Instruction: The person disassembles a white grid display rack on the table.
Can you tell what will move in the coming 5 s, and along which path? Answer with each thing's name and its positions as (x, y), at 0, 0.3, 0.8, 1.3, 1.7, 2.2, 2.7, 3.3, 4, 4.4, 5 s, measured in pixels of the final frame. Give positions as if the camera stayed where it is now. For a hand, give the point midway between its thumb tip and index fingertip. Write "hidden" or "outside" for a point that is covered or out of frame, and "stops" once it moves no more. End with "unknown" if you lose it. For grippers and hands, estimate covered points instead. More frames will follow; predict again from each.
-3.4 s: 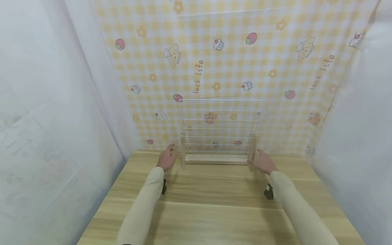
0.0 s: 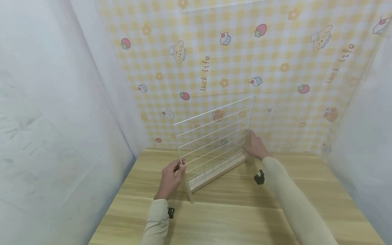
white wire grid panel: (216, 143) (217, 143) (217, 143) (217, 143) (216, 143) (216, 143) (217, 143) (214, 130) (215, 118) (217, 111) (222, 109)
right hand: (244, 138) (235, 133) (217, 135) (216, 138) (216, 139) (216, 140) (217, 139) (216, 126) (215, 114) (218, 108) (223, 103)

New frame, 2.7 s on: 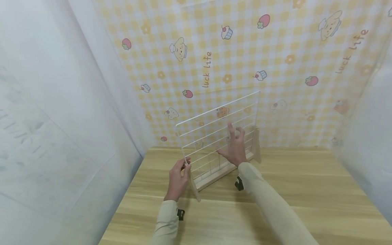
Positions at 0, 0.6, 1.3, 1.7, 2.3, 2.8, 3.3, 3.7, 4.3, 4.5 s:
white wire grid panel: (221, 141) (218, 128) (218, 115) (220, 108) (225, 106) (239, 110) (257, 124) (267, 134) (277, 151) (279, 155)
left hand: (188, 163) (188, 163) (187, 163) (187, 163) (188, 163) (188, 163) (188, 163) (188, 163) (187, 169) (188, 173)
right hand: (221, 137) (219, 124) (218, 112) (220, 106) (225, 100) (242, 104) (259, 118) (266, 126) (275, 143) (278, 147)

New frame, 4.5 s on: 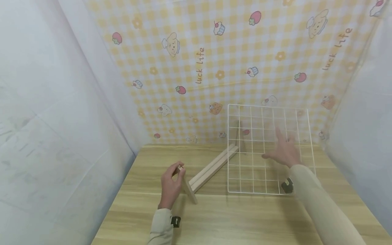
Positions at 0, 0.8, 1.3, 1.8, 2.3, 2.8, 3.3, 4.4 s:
white wire grid panel: (270, 149) (278, 162) (276, 168) (270, 171) (268, 172) (266, 172) (267, 173) (262, 173)
wooden rack base: (214, 167) (207, 170) (205, 171) (206, 171) (207, 171) (208, 170) (209, 168) (209, 167)
left hand: (182, 168) (185, 182) (191, 187) (198, 191) (203, 191) (206, 189) (209, 186) (209, 184)
right hand: (269, 141) (275, 153) (270, 160) (265, 163) (264, 166) (262, 166) (264, 167) (258, 170)

